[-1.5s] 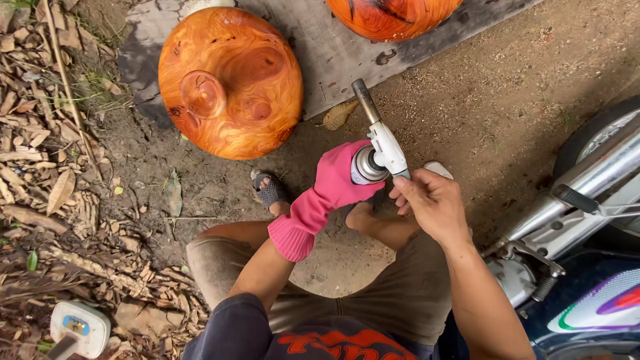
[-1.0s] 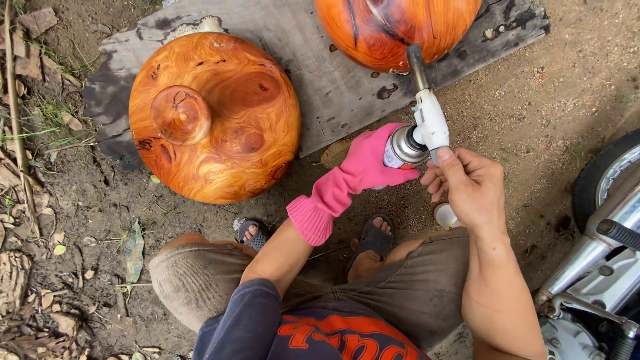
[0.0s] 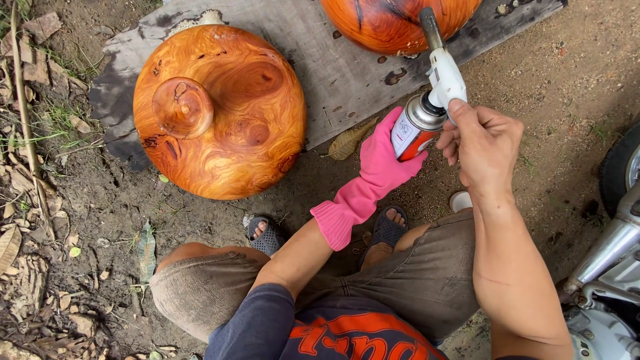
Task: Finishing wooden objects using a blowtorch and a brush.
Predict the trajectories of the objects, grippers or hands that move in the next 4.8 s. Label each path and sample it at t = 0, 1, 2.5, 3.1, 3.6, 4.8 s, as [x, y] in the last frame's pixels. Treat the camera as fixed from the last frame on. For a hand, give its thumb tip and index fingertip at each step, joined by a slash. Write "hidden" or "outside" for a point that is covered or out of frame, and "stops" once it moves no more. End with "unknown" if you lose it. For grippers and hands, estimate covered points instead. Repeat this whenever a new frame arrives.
butane blowtorch with orange gas can: [422, 120] [320, 47] [355, 106] [378, 112] [442, 136] [457, 152]
left hand: [427, 155]/[396, 109] [328, 91]/[325, 56] [365, 140]/[351, 108] [379, 146]/[363, 104] [433, 164]/[420, 115] [452, 188]/[438, 127]
right hand: [456, 102]/[447, 124] [344, 219]/[368, 212] [346, 269]/[350, 234] [398, 205]/[415, 180] [468, 139]/[487, 157] [462, 129]/[479, 103]

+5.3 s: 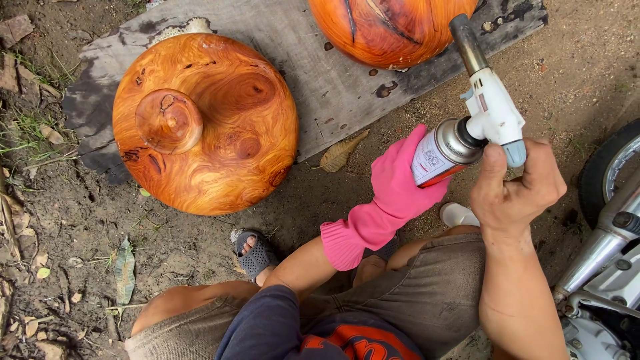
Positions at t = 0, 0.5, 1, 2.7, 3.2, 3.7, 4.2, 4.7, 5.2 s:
butane blowtorch with orange gas can: [450, 147] [460, 166] [464, 170] [377, 77] [389, 70] [398, 68] [370, 127] stops
white and blue lighter: hidden hidden hidden hidden hidden hidden [557, 99] [509, 63] [514, 64]
left hand: [448, 173]/[421, 125] [446, 192]/[435, 137] [446, 194]/[437, 140] [393, 116]/[365, 44] [388, 123]/[374, 52] [388, 132]/[381, 56] [352, 173]/[401, 118] [365, 181]/[398, 127] [366, 180]/[397, 123]
right hand: [491, 148]/[505, 150] [483, 177]/[492, 101] [472, 160]/[488, 129] unknown

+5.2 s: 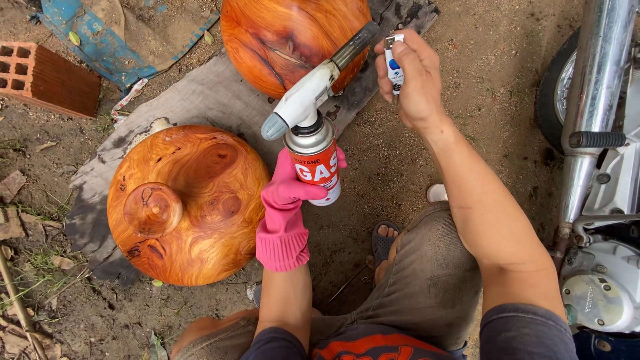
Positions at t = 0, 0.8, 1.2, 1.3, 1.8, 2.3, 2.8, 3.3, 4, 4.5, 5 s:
butane blowtorch with orange gas can: [312, 153] [324, 159] [322, 158] [320, 155] [315, 133] [325, 132] [325, 150] [343, 163] [334, 156] [341, 159] [341, 161]
white and blue lighter: [395, 65] [395, 70] [394, 69] [397, 69] [346, 166] [356, 156] [409, 74] [404, 64] [400, 57] stops
left hand: [320, 194]/[331, 141] [329, 197]/[338, 144] [327, 196]/[337, 144] [327, 195]/[335, 143] [337, 163]/[310, 120] [346, 163]/[313, 114] [340, 182]/[323, 131] [352, 198]/[343, 140] [348, 190]/[334, 132] [350, 197]/[342, 139] [351, 199]/[343, 140]
right hand: [398, 42]/[380, 51] [407, 37]/[384, 71] [411, 39]/[383, 71] [412, 37]/[383, 70] [305, 166]/[333, 128] [336, 124]/[345, 116] [437, 39]/[395, 70] [422, 31]/[395, 57] [413, 34]/[391, 34] [430, 27]/[398, 60] [428, 31]/[400, 66]

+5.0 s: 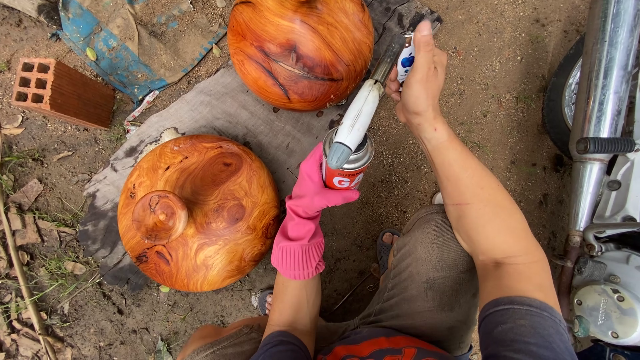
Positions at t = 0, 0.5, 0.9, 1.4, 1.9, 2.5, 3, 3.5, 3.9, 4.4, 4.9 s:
butane blowtorch with orange gas can: [346, 162] [342, 162] [346, 163] [350, 163] [340, 152] [296, 143] [331, 151] [305, 136] [318, 147] [334, 154] [307, 159]
white and blue lighter: [406, 60] [408, 58] [404, 57] [411, 63] [406, 67] [414, 71] [419, 76] [428, 78] [429, 78] [431, 79] [410, 80]
left hand: [356, 199]/[347, 142] [355, 197]/[345, 138] [358, 199]/[348, 143] [358, 199]/[351, 140] [355, 189]/[343, 136] [312, 172]/[298, 143] [341, 179]/[325, 149] [323, 161]/[304, 136] [331, 171]/[313, 145] [345, 180]/[326, 150] [323, 183]/[302, 157]
right hand: [428, 32]/[403, 67] [421, 34]/[398, 49] [415, 38]/[393, 38] [430, 36]/[408, 59] [430, 38]/[391, 64] [424, 45]/[403, 69] [429, 55]/[407, 76] [438, 58]/[416, 78] [434, 55]/[416, 76] [439, 65]/[423, 85] [416, 64]/[404, 81]

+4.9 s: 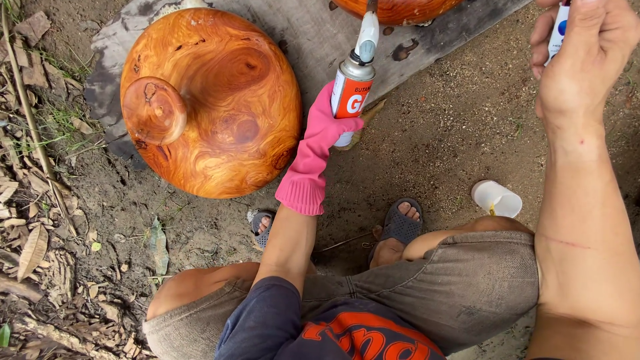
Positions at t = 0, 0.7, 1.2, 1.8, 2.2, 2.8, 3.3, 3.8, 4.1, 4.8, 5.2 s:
butane blowtorch with orange gas can: [353, 87] [318, 49] [306, 29] [318, 59] [323, 71] [332, 67] [313, 36] [305, 14] [310, 21] [328, 28] [341, 34]
white and blue lighter: [560, 28] [572, 33] [583, 39] [572, 32] [567, 32] [564, 33] [571, 39] [578, 38] [578, 39] [585, 43] [590, 45]
left hand: [361, 125]/[348, 82] [336, 89]/[319, 51] [324, 67]/[308, 28] [331, 98]/[320, 58] [332, 109]/[323, 67] [340, 107]/[334, 67] [328, 73]/[318, 36] [319, 48]/[307, 7] [324, 59]/[314, 17] [338, 70]/[330, 23] [347, 76]/[343, 27]
right hand: [590, 3]/[547, 26] [605, 10]/[558, 29] [617, 19]/[571, 40] [603, 15]/[565, 42] [598, 13]/[552, 49] [594, 13]/[548, 48] [602, 20]/[560, 46] [608, 19]/[566, 37] [609, 18]/[577, 36] [616, 23]/[572, 54] [622, 25]/[575, 59]

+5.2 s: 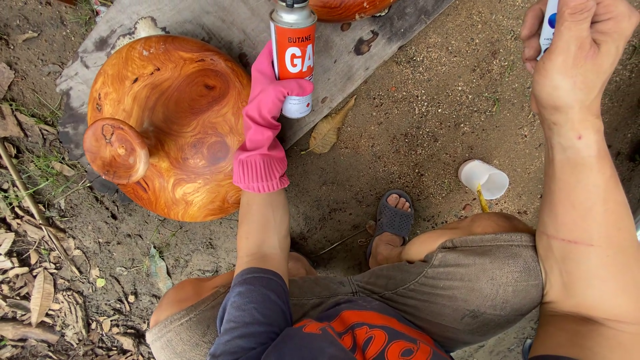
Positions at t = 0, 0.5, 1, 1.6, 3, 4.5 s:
butane blowtorch with orange gas can: [293, 44] [312, 55] [333, 64] [307, 84] hidden [295, 106]
white and blue lighter: [549, 22] [551, 28] [557, 34] [556, 12] outside hidden
left hand: [307, 86]/[295, 36] [323, 96]/[313, 51] [338, 105]/[331, 58] [317, 123]/[307, 79] unknown
right hand: outside/[537, 37] [576, 3]/[534, 32] [583, 6]/[539, 43] outside/[541, 13] outside [506, 233]/[532, 204]

